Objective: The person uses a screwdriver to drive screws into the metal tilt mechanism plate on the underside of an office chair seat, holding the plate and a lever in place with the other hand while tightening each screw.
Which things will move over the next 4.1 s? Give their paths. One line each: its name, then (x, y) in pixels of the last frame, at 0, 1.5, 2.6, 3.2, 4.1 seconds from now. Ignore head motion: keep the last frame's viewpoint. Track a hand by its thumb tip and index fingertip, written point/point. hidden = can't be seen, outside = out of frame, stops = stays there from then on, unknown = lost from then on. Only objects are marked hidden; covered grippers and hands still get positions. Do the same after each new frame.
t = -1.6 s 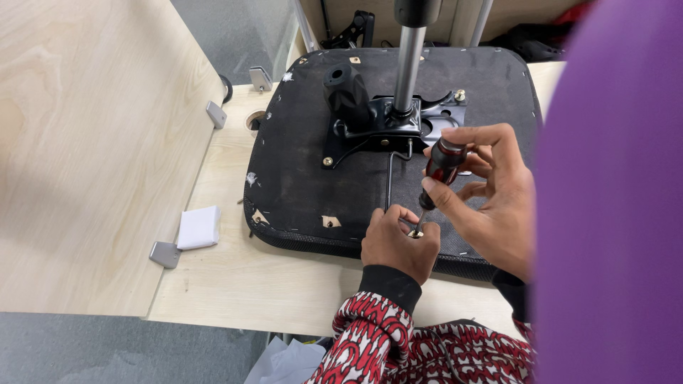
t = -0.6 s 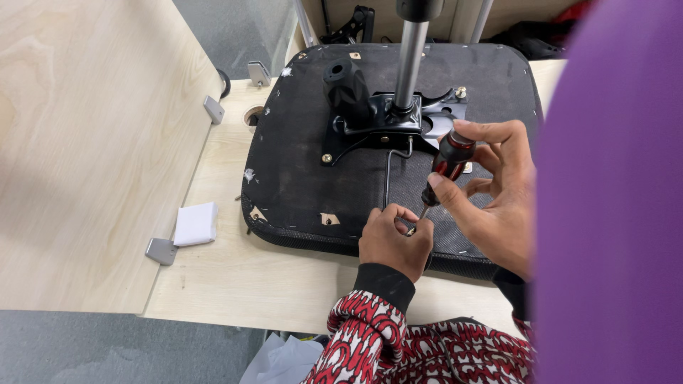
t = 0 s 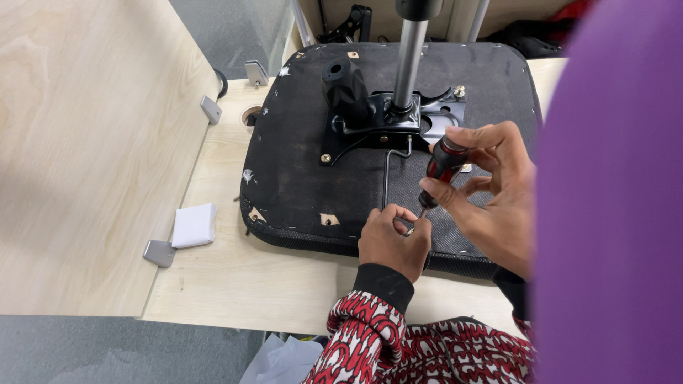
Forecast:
left hand: (423, 223)/(412, 228) (419, 221)/(412, 228) (420, 222)/(411, 229) (418, 221)/(411, 227) (409, 221)/(401, 243)
right hand: (428, 186)/(456, 141) (420, 189)/(444, 149) (425, 184)/(438, 138) (424, 185)/(435, 133) (428, 182)/(445, 144)

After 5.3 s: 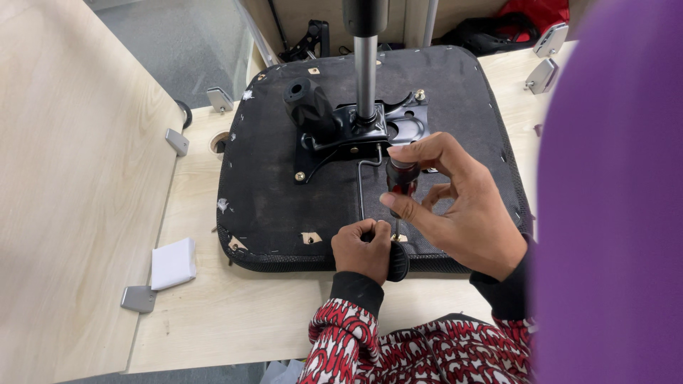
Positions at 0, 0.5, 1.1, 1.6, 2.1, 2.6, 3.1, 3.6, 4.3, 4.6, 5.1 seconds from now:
red and black screwdriver: (401, 183) (407, 178) (408, 180) (402, 181) (394, 184) (387, 185) (396, 181) (405, 178) (402, 184) (402, 191) (407, 184)
left hand: (382, 221)/(385, 244) (378, 218)/(380, 244) (369, 233)/(373, 247) (370, 233)/(370, 249) (368, 232)/(368, 251) (372, 233)/(370, 248) (373, 233)/(372, 244) (374, 233)/(373, 243) (372, 233)/(369, 242) (372, 231)/(369, 241) (352, 224)/(365, 241)
right hand: (388, 201)/(399, 161) (402, 198)/(415, 154) (402, 194)/(419, 149) (386, 192)/(404, 149) (382, 201)/(398, 161) (373, 204)/(386, 159) (377, 197)/(396, 158) (397, 198)/(411, 155) (394, 203)/(404, 160) (395, 209)/(406, 167) (397, 205)/(410, 158)

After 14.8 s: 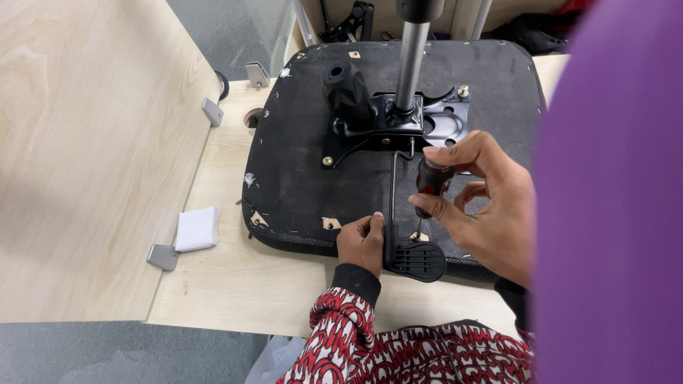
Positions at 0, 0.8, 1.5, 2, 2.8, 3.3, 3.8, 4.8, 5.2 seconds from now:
right hand: (414, 198)/(434, 161) (409, 203)/(430, 155) (420, 196)/(435, 140) (414, 201)/(427, 156) (407, 199)/(435, 166) (408, 205)/(422, 161) (414, 206)/(435, 157) (418, 208)/(436, 160) (416, 205)/(444, 162)

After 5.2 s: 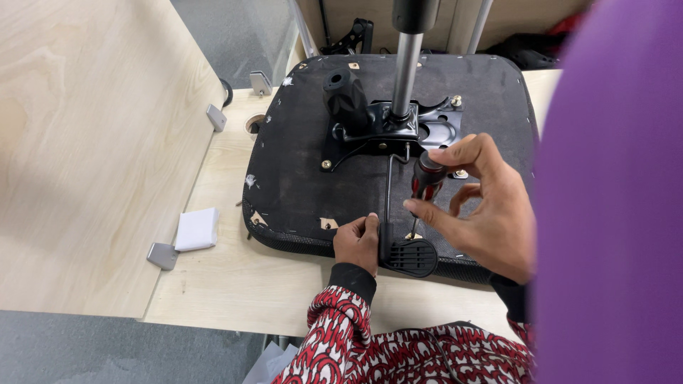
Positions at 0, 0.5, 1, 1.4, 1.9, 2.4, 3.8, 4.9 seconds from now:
red and black screwdriver: (426, 183) (424, 180) (424, 180) (428, 181) (432, 182) (425, 180) (419, 174) (439, 178)
right hand: (410, 204)/(437, 163) (412, 195)/(433, 160) (411, 192)/(438, 166) (410, 195)/(436, 165) (409, 191)/(439, 160) (402, 199)/(432, 163) (408, 193)/(429, 150) (425, 190)/(456, 158)

